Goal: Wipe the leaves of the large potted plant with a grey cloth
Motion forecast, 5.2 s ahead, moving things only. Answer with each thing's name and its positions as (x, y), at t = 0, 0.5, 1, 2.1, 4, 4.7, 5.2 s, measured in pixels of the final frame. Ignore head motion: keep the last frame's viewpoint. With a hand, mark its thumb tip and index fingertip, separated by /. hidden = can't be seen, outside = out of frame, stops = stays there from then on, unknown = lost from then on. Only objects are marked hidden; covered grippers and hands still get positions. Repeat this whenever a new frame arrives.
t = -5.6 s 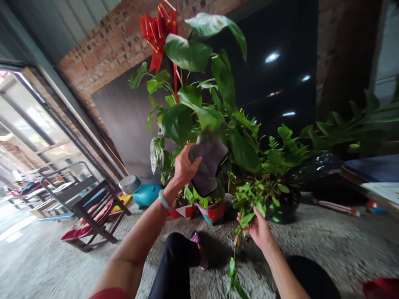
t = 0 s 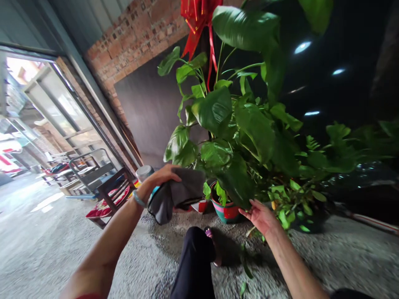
grey cloth: (176, 192) (191, 202) (271, 74) (229, 168) (313, 162) (291, 213) (249, 197)
left hand: (183, 177)/(183, 171) (193, 192)/(197, 182) (242, 72)/(250, 51) (235, 150)/(233, 142) (223, 224)/(223, 220) (216, 237)/(219, 234) (236, 188)/(233, 190)
right hand: (247, 201)/(253, 199) (246, 202)/(253, 203) (273, 180)/(263, 180) (260, 174)/(261, 171) (314, 165)/(328, 149) (293, 211)/(298, 203) (256, 198)/(256, 183)

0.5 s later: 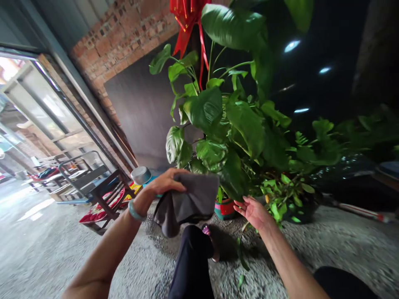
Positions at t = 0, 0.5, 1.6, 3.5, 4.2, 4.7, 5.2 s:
grey cloth: (186, 200) (256, 75) (222, 165) (300, 156) (282, 206) (242, 193) (243, 214)
left hand: (188, 191)/(192, 180) (229, 72)/(235, 52) (227, 148)/(226, 140) (219, 221)/(219, 217) (213, 234)/(216, 231) (230, 184)/(228, 187) (225, 189)/(227, 194)
right hand: (241, 198)/(247, 198) (265, 175)/(256, 176) (251, 170)/(253, 167) (301, 159)/(312, 144) (283, 204)/(288, 196) (249, 193)/(248, 179) (246, 205)/(250, 197)

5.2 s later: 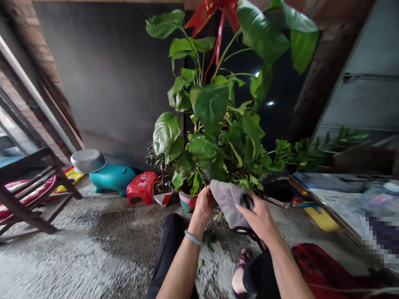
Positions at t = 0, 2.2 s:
grey cloth: (233, 205) (216, 188)
left hand: (211, 184)/(211, 188) (196, 181)/(196, 183)
right hand: (237, 198)/(239, 191) (217, 185)/(222, 183)

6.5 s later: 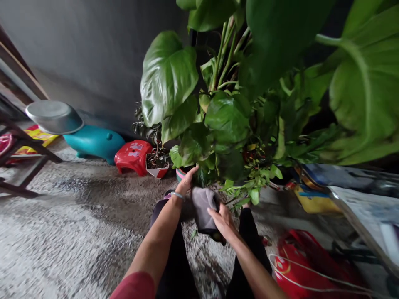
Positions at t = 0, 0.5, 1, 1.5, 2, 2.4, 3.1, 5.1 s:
grey cloth: (206, 210) (260, 204) (271, 208) (249, 193) (263, 176) (260, 178) (258, 202) (234, 215)
left hand: (201, 168)/(202, 170) (229, 184)/(226, 185) unknown
right hand: (213, 205)/(213, 200) (269, 201)/(269, 195) (278, 202)/(277, 192) (252, 198)/(257, 192) (265, 186)/(268, 177) (266, 186)/(271, 178) (264, 202)/(265, 198) (239, 218)/(239, 211)

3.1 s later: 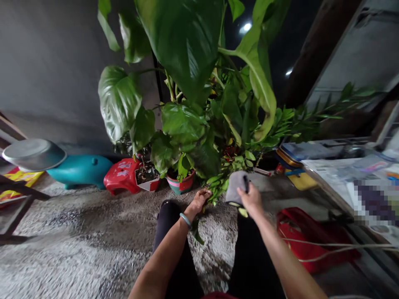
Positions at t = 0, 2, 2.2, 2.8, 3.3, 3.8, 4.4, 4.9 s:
grey cloth: (238, 189) (217, 206) (215, 230) (199, 172) (197, 173) (220, 187) (198, 120) (191, 118)
left hand: (214, 191)/(209, 193) (205, 192)/(201, 192) (168, 177)/(169, 176) (166, 174)/(170, 174) (174, 176)/(177, 177) (135, 163)/(140, 164) (160, 159)/(157, 160) (172, 163)/(165, 171)
right hand: (241, 188)/(244, 185) (221, 208)/(222, 202) (219, 222)/(219, 216) (199, 181)/(204, 164) (201, 183)/(206, 164) (221, 189)/(230, 176) (183, 134)/(197, 127) (189, 134)/(198, 124)

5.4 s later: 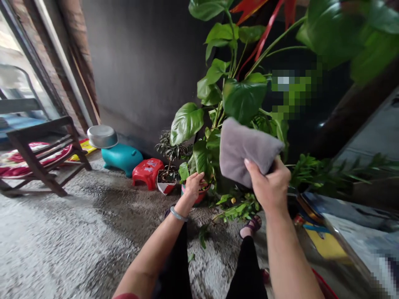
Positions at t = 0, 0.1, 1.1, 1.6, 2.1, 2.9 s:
grey cloth: (247, 154) (239, 147) (218, 184) (216, 190) (248, 227) (305, 173)
right hand: (241, 163)/(246, 159) (237, 157)/(242, 152) (225, 189)/(226, 185) (220, 187)/(222, 182) (258, 225)/(252, 222) (324, 175)/(318, 172)

